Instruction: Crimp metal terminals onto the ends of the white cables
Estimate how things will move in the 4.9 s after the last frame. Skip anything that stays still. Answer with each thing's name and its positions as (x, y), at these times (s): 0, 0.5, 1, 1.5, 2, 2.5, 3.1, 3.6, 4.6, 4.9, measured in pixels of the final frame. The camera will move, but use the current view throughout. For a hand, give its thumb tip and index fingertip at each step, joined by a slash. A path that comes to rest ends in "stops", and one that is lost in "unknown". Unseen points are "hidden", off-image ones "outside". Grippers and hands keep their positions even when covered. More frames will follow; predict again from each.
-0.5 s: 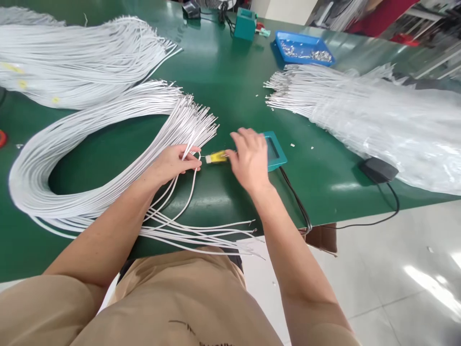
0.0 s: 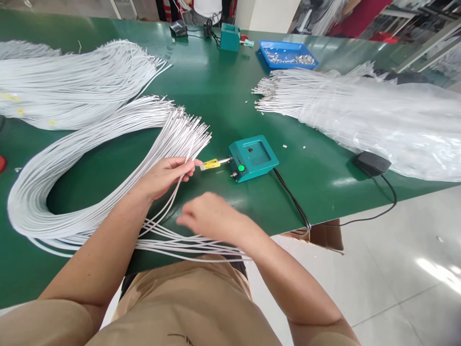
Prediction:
white cable: (198, 223) (218, 214) (218, 214) (218, 214) (218, 214) (218, 214) (218, 214) (218, 214) hidden hidden
white cable: hidden (194, 177) (195, 179) (195, 180) (198, 181) (196, 181) (200, 184) (190, 183) hidden hidden
white cable: hidden (189, 164) (185, 163) (186, 161) (191, 166) (185, 166) (193, 169) (180, 162) (198, 180) (199, 180)
left hand: (197, 162)/(199, 168) (204, 169)/(194, 168) (204, 171)/(188, 169) (202, 171)/(188, 170) (205, 170)/(208, 155) (200, 171)/(198, 159) (205, 176)/(199, 165) (197, 171)/(194, 157) (206, 170)/(203, 162) (206, 171)/(205, 171)
right hand: (177, 215)/(193, 223) (197, 157)/(200, 164) (204, 150)/(203, 163) (205, 151)/(204, 165) (207, 160)/(204, 167) (217, 160)/(216, 163) (218, 162)/(216, 162) (217, 156)/(218, 143) (201, 156)/(203, 160) (203, 150)/(201, 157)

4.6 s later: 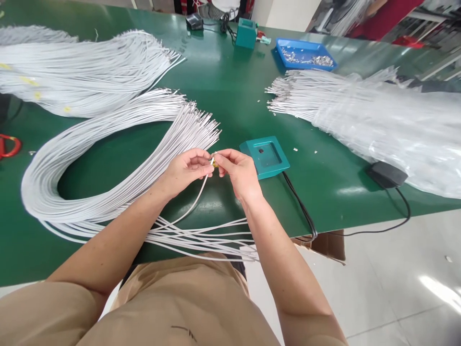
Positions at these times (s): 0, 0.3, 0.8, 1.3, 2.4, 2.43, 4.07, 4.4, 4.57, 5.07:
loose bunch of white cables: (198, 241) (198, 241) (198, 241) (198, 241) (198, 241) (198, 241) (198, 248) (198, 251) (199, 251) (192, 272)
white cable: (206, 178) (207, 177) (207, 177) (207, 177) (205, 180) (204, 180) (243, 247) stops
right hand: (212, 154)/(214, 158) (215, 148)/(212, 155) (214, 150)/(218, 166) (215, 159)/(211, 167) (240, 149)/(244, 136) (240, 149)/(244, 136) (180, 234)/(184, 230) (178, 241)/(182, 237) (180, 241)/(182, 238) (168, 267)/(175, 263)

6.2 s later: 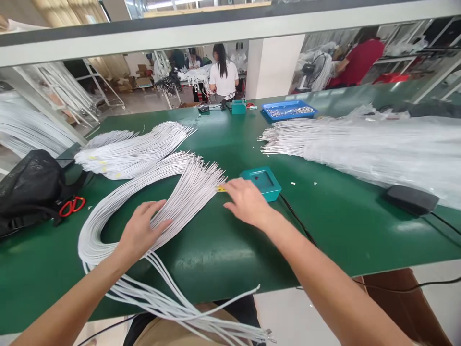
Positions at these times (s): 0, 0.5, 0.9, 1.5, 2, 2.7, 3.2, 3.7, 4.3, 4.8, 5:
handful of white cables: hidden (200, 213) (186, 202) (184, 191) (200, 188) stops
left hand: (172, 219)/(168, 206) (191, 225)/(194, 218) (187, 215)/(190, 210) (186, 203)/(181, 205) (215, 183)/(215, 180) (211, 188)/(205, 187) (211, 189)/(205, 188) (212, 189)/(207, 188) (210, 188)/(207, 183) (211, 188)/(210, 179) (211, 188)/(211, 181)
right hand: (228, 205)/(221, 188) (212, 214)/(213, 217) (215, 212)/(214, 215) (213, 214)/(212, 216) (217, 191)/(215, 195) (208, 181)/(208, 185) (207, 181)/(206, 183) (208, 175)/(210, 186) (207, 176)/(210, 186) (208, 181)/(209, 185) (208, 184)/(209, 187)

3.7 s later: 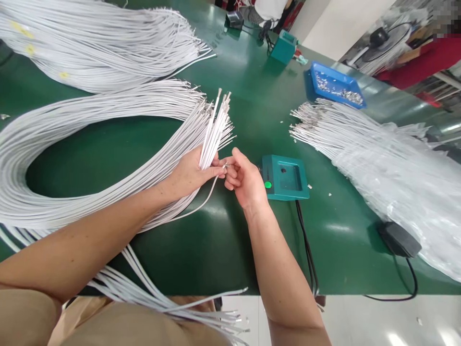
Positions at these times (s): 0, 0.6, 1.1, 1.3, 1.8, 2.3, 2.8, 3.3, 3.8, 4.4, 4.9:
left hand: (226, 169)/(217, 162) (224, 166)/(219, 155) (225, 167)/(225, 150) (226, 167)/(226, 153) (224, 163)/(221, 156) (226, 167)/(224, 158) (226, 171)/(224, 163) (228, 169)/(225, 159) (226, 169)/(223, 158) (225, 171)/(223, 162) (223, 164)/(219, 154)
right hand: (231, 149)/(224, 163) (229, 150)/(225, 164) (226, 156)/(224, 161) (224, 159)/(222, 162) (236, 162)/(233, 159) (244, 171)/(238, 167) (236, 156)/(227, 160) (240, 163)/(235, 165) (246, 170)/(239, 168) (260, 159)/(268, 145) (185, 206)/(193, 207)

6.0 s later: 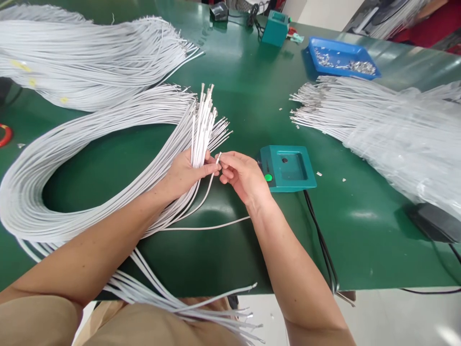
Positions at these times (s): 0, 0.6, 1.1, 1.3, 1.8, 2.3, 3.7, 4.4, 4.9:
white cable: (213, 174) (214, 177) (212, 175) (213, 177) (213, 178) (216, 181) (215, 164) (249, 211) (249, 211)
left hand: (224, 167)/(211, 161) (223, 169)/(214, 162) (222, 166)/(219, 146) (225, 167)/(223, 152) (224, 168)/(221, 154) (224, 169)/(220, 158) (220, 164)/(214, 152) (225, 170)/(216, 167) (223, 165)/(211, 164)
right hand: (220, 154)/(223, 162) (224, 146)/(220, 161) (219, 152)/(218, 159) (221, 155)/(218, 162) (234, 155)/(230, 157) (239, 156)/(233, 158) (201, 187)/(205, 188) (220, 153)/(225, 160) (222, 153)/(229, 165)

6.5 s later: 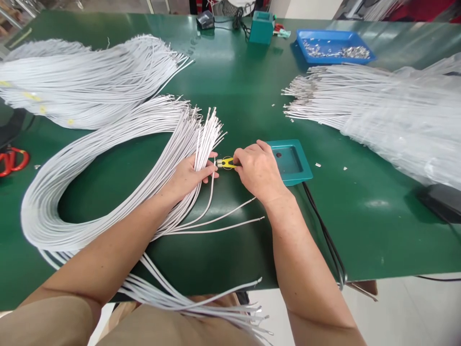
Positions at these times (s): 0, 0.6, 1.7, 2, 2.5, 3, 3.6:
white cable: hidden hidden (213, 169) (216, 171) (211, 175) (214, 184) (210, 177)
left hand: (219, 167)/(217, 155) (221, 170)/(219, 159) (217, 169)/(212, 164) (219, 167)/(207, 165) (217, 167)/(204, 164) (221, 171)/(211, 168) (216, 168)/(210, 154)
right hand: (243, 161)/(236, 162) (246, 154)/(242, 149) (215, 154)/(219, 162) (214, 156)/(216, 163) (214, 155)/(216, 162) (213, 150)/(222, 166) (215, 154)/(215, 162)

